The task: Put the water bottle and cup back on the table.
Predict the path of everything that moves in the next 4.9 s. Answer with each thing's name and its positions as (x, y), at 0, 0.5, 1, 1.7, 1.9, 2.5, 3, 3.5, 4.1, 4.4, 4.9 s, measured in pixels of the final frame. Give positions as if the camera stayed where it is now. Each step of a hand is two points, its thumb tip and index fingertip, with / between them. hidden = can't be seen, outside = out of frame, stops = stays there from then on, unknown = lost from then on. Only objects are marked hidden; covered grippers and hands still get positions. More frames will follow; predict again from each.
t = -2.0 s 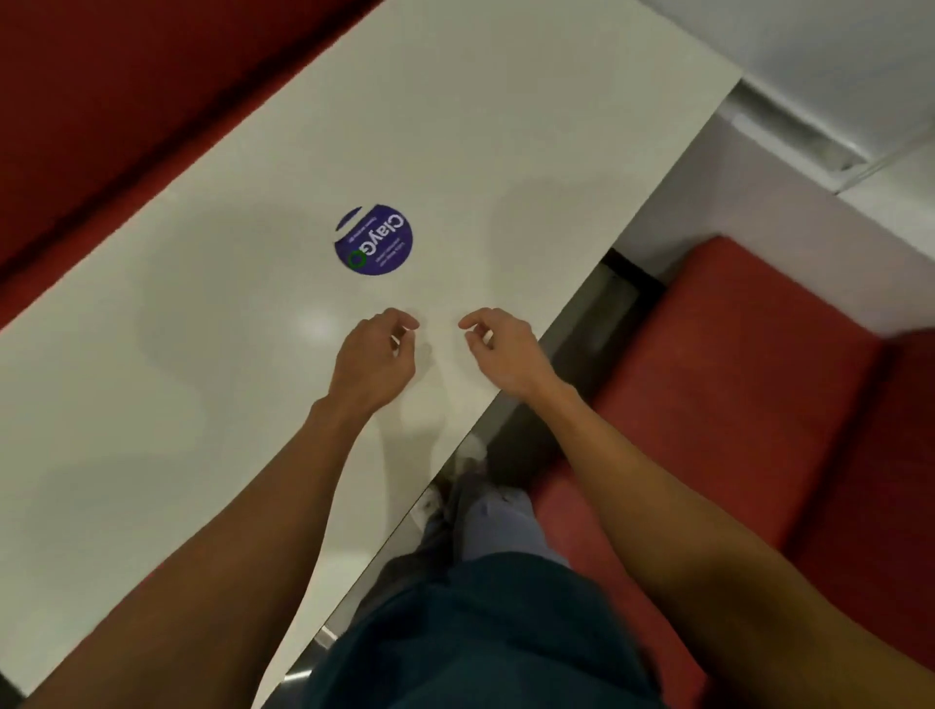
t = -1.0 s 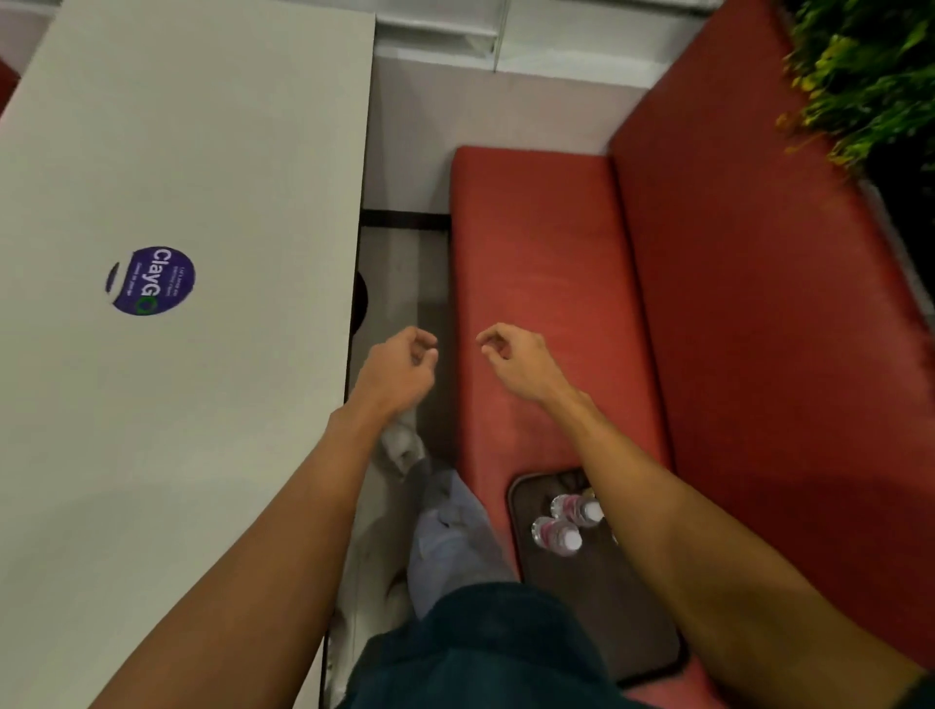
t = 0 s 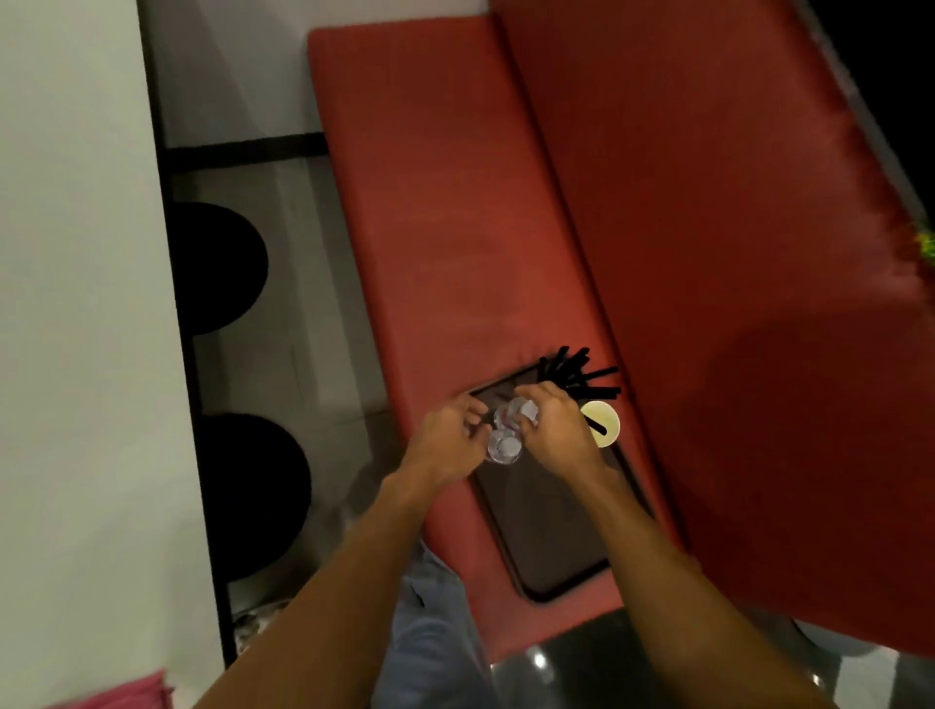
water bottle with red and blue label: (504, 444) (506, 443) (507, 443) (481, 437) (459, 432) (187, 387) outside outside outside outside outside
water bottle with blue label: (516, 415) (514, 415) (518, 415) (515, 425) (496, 414) (227, 348) outside outside outside outside outside
left hand: (484, 430)/(484, 414) (519, 458)/(510, 430) (517, 448)/(513, 437) (489, 447)/(490, 443) (462, 443)/(459, 446) (104, 395)/(96, 364) outside outside outside outside outside
right hand: (521, 419)/(518, 395) (530, 440)/(522, 420) (546, 421)/(539, 412) (534, 436)/(533, 418) (499, 427)/(509, 404) (184, 356)/(188, 315) outside outside outside outside outside

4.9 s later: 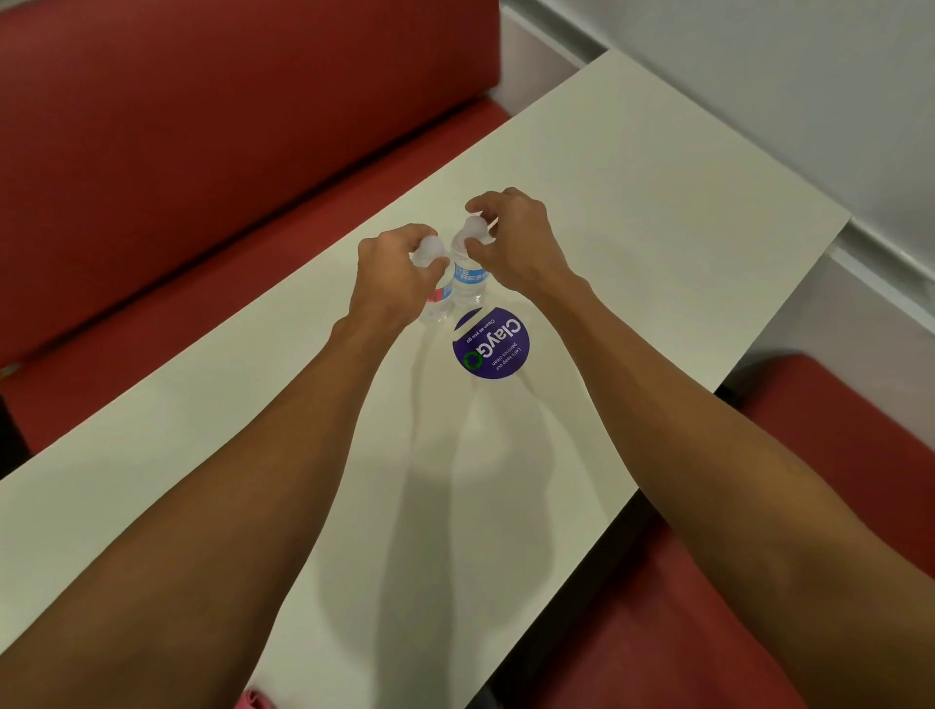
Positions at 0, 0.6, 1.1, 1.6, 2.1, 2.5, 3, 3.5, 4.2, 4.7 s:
left hand: (444, 254)/(429, 234) (459, 325)/(449, 291) (531, 572)/(543, 536) outside outside outside outside outside outside outside
right hand: (465, 240)/(471, 207) (509, 326)/(521, 287) (566, 575)/(582, 534) outside outside outside outside outside outside outside

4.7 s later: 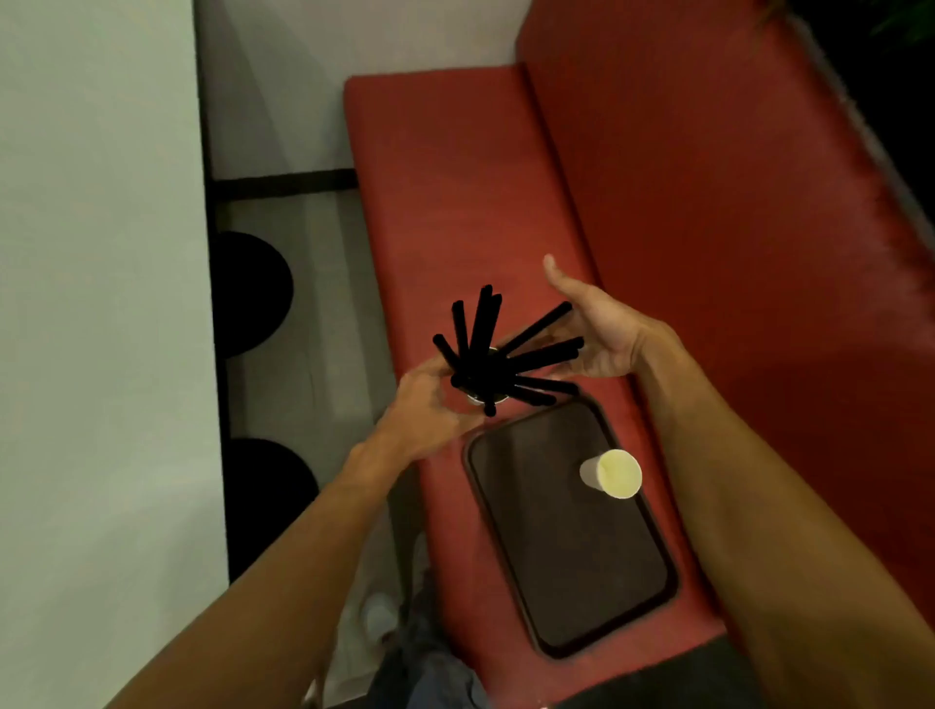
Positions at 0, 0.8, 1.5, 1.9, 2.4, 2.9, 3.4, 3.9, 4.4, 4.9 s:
paper cup of black straws: (485, 374) outside outside outside outside outside outside stops
left hand: (488, 408)/(486, 359) (56, 277)/outside outside outside outside outside outside (35, 242)/(30, 225) (338, 393)/(342, 377) (521, 458)/(524, 439)
right hand: (545, 263)/(510, 355) (88, 96)/(56, 195) outside outside outside outside outside (58, 196)/(76, 206) (394, 383)/(392, 374) (564, 450)/(570, 431)

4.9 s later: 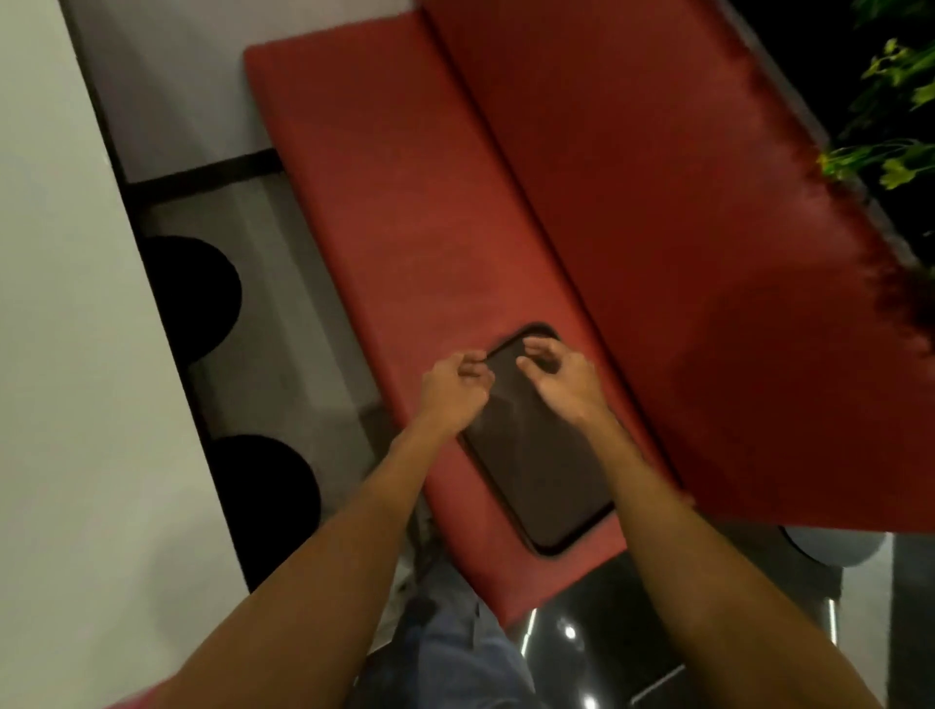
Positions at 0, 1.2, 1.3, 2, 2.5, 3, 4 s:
white paper cup: hidden (548, 364) (533, 351) (135, 260) outside outside outside
left hand: (481, 379)/(482, 362) (505, 370)/(507, 360) (486, 366)/(492, 357) (205, 301)/(159, 252) outside outside outside
right hand: (519, 364)/(522, 347) (535, 390)/(554, 346) (518, 377)/(538, 331) (190, 267)/(209, 181) outside outside outside

